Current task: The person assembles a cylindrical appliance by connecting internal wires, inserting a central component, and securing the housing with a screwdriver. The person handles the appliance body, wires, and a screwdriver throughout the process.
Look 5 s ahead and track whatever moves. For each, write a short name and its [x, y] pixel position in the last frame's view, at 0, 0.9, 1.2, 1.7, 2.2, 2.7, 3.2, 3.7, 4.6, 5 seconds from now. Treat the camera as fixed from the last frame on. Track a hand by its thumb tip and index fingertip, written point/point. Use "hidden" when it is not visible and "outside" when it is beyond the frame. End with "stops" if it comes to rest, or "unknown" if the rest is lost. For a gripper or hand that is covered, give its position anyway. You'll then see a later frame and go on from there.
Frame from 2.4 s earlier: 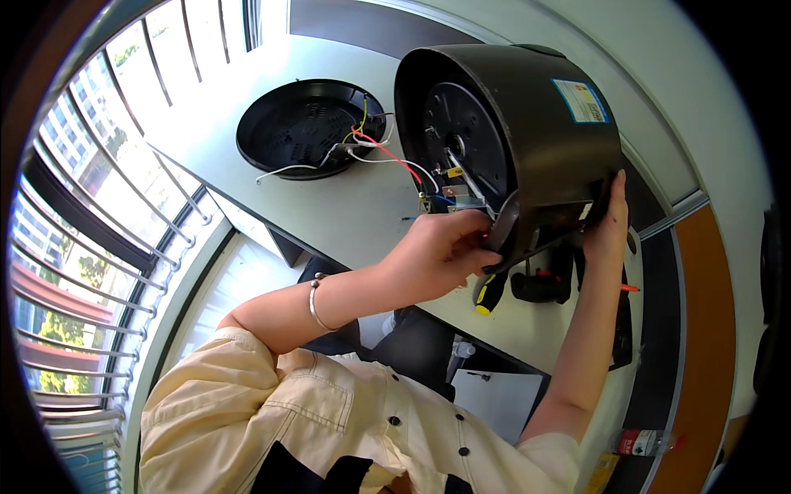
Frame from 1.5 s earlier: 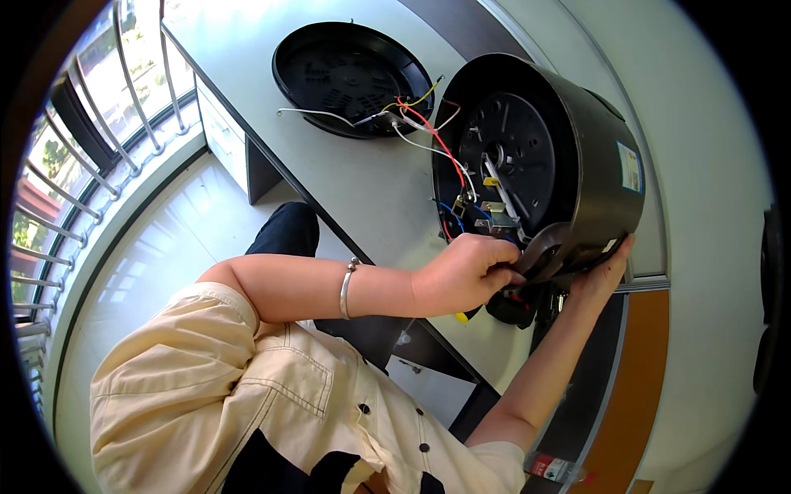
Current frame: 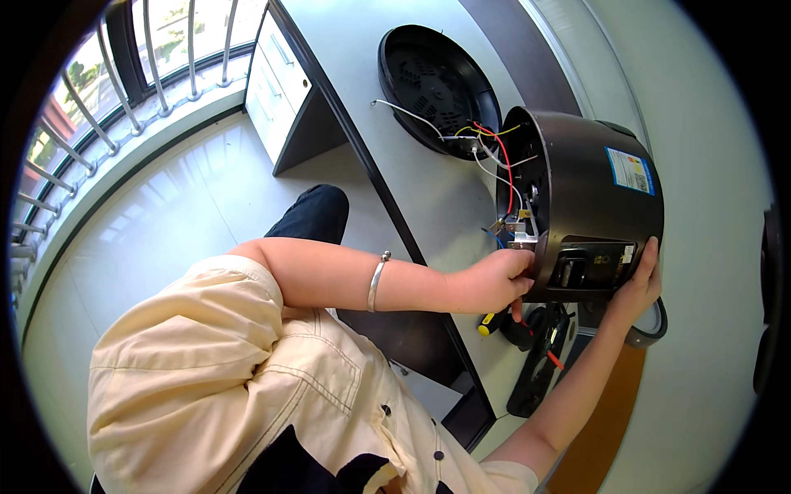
brown rice cooker body: [586, 204] [567, 202] [556, 201] [565, 196] [571, 193] [570, 196] [563, 198] [560, 198] [556, 199] [552, 200]
left hand: [521, 285]/[538, 282] [523, 279]/[518, 277] [512, 283]/[509, 274] [510, 284]/[517, 267] [507, 296]/[525, 265] [510, 252]/[518, 263] [500, 247]/[514, 245] [503, 237]/[514, 232] [497, 227]/[514, 215] [494, 227]/[514, 222]
right hand: [655, 240]/[636, 241] [624, 231]/[620, 239] [606, 228]/[611, 239] [620, 221]/[618, 231] [635, 217]/[630, 222] [626, 219]/[624, 228] [616, 222]/[613, 233] [609, 225]/[612, 231] [603, 225]/[608, 233] [599, 226]/[604, 235]

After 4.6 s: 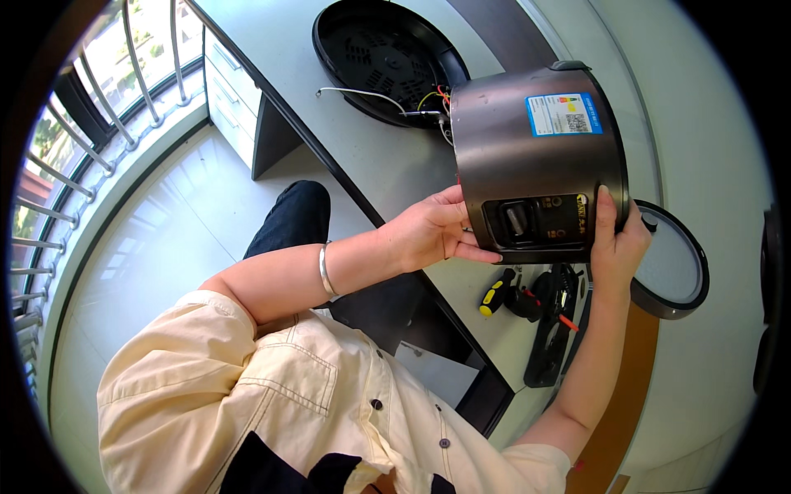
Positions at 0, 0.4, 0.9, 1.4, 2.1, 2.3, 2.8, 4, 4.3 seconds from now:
brown rice cooker body: [540, 164] [537, 166] [527, 166] [512, 172] [521, 181] [515, 179] [515, 179] [526, 173] [534, 171]
left hand: [478, 205]/[496, 186] [475, 205]/[498, 194] [457, 188]/[491, 202] [443, 188]/[479, 207] [459, 195]/[493, 211] [456, 192]/[486, 208] [452, 189]/[473, 213] [447, 190]/[468, 210] [437, 189]/[456, 211]
right hand: [598, 189]/[605, 196] [593, 191]/[601, 198] [580, 198]/[592, 212] [543, 214]/[572, 219] [553, 254]/[559, 218] [544, 250]/[551, 217] [540, 249]/[549, 218] [535, 250]/[571, 217] [531, 259]/[576, 228]

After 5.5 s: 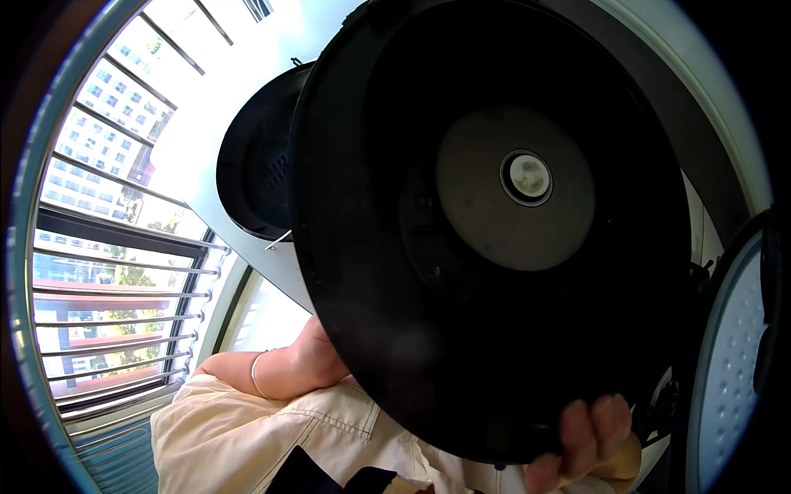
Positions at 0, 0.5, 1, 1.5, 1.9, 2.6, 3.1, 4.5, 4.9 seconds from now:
brown rice cooker body: [488, 222] [497, 226] [491, 239] [481, 229] [459, 233] [462, 255] [430, 264] [459, 238] [467, 243]
round black vented base cover: [262, 154] [262, 154] [262, 154] [262, 154] [262, 154] [262, 154] [262, 154] [244, 144] [236, 135]
left hand: [348, 288]/[390, 298] [344, 282]/[386, 291] [360, 289]/[411, 299] [366, 287]/[413, 289] [359, 297]/[395, 280] [279, 255]/[257, 133] [394, 112]/[385, 72] [145, 148]/[151, 134] [135, 133]/[140, 117]
right hand: [517, 464]/[525, 438] [501, 461]/[529, 467] [521, 434]/[575, 435] [531, 412]/[584, 404] [531, 408]/[583, 394] [521, 410]/[575, 385] [489, 408]/[542, 352] [498, 359]/[535, 330] [505, 357]/[540, 331]

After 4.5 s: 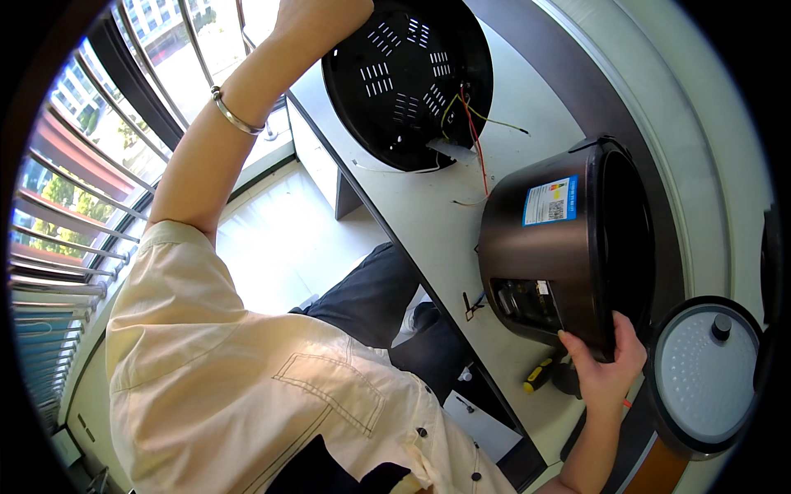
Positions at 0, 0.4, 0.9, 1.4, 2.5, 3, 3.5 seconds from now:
brown rice cooker body: [569, 247] [562, 254] [562, 251] [565, 253] [590, 260] [584, 257] [583, 263]
round black vented base cover: [407, 77] [402, 64] [386, 72] [396, 93] [410, 104] stops
round gray heating plate: hidden hidden hidden hidden [588, 231] [578, 243] [578, 251]
left hand: outside outside outside [317, 40]/[321, 38] [590, 270]/[575, 263] [575, 307]/[585, 272] [550, 304]/[570, 259]
right hand: [567, 333]/[596, 316] [562, 336]/[591, 321] [562, 333]/[591, 318] [561, 334]/[591, 319] [593, 249]/[593, 249] [566, 254]/[578, 242] [573, 263]/[579, 254]

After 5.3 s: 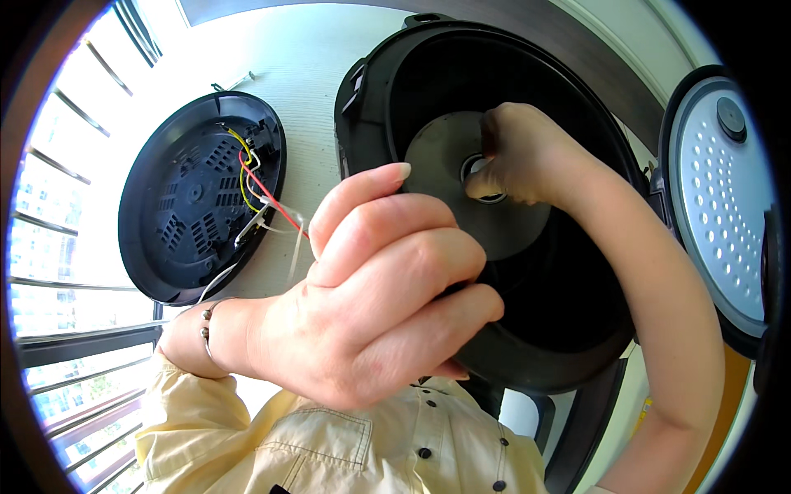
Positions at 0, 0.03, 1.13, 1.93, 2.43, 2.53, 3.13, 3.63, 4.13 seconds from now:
brown rice cooker body: [492, 204] [493, 204] [501, 194] [495, 214] [480, 250] [468, 262] [491, 269] [497, 260] [482, 239]
round gray heating plate: [477, 184] [478, 184] [483, 188] [494, 212] [475, 224] [462, 231] [463, 235] [468, 208] [459, 208]
left hand: [477, 365]/[469, 292] [480, 367]/[472, 291] [491, 362]/[477, 285] [422, 351]/[425, 235] [442, 236]/[435, 200] [439, 238]/[435, 205] [473, 222]/[476, 208] [497, 202]/[483, 184] [482, 204]/[491, 180]
right hand: [475, 183]/[495, 157] [475, 181]/[496, 156] [497, 200]/[477, 171] [580, 382]/[580, 334] [575, 411]/[568, 355] [563, 425]/[557, 367] [572, 435]/[568, 376] [578, 413]/[573, 352] [579, 391]/[571, 334]

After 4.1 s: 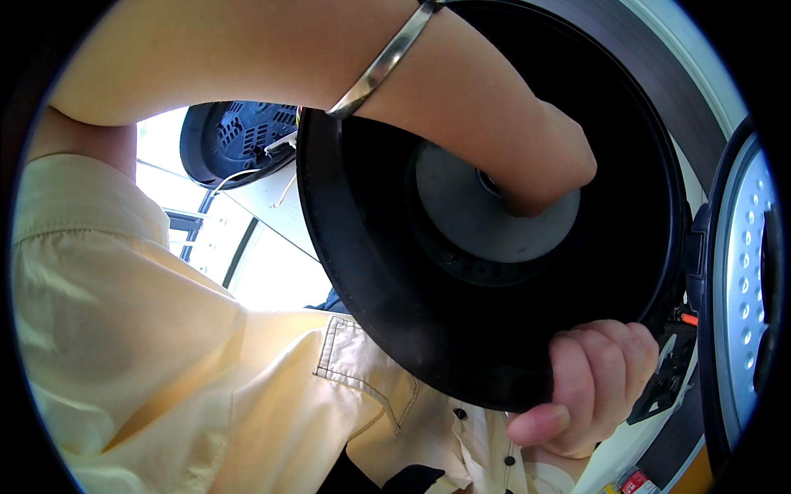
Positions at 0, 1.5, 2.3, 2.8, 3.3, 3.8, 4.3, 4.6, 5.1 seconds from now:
brown rice cooker body: [492, 207] [502, 206] [496, 201] [504, 219] [501, 217] [499, 209] [492, 204] [482, 207] [494, 196]
left hand: [519, 191]/[538, 174] [517, 196]/[529, 180] [507, 187]/[518, 182] [526, 195]/[539, 179] [522, 204]/[542, 189] [515, 200]/[531, 191] [506, 195]/[520, 187] [501, 195]/[514, 188] [508, 139]/[515, 132]
right hand: [529, 403]/[555, 347] [527, 407]/[545, 344] [532, 398]/[549, 343] [551, 417]/[564, 350] [546, 413]/[566, 347] [547, 408]/[560, 349] [549, 390]/[560, 345] [544, 399]/[562, 341] [534, 402]/[547, 346]

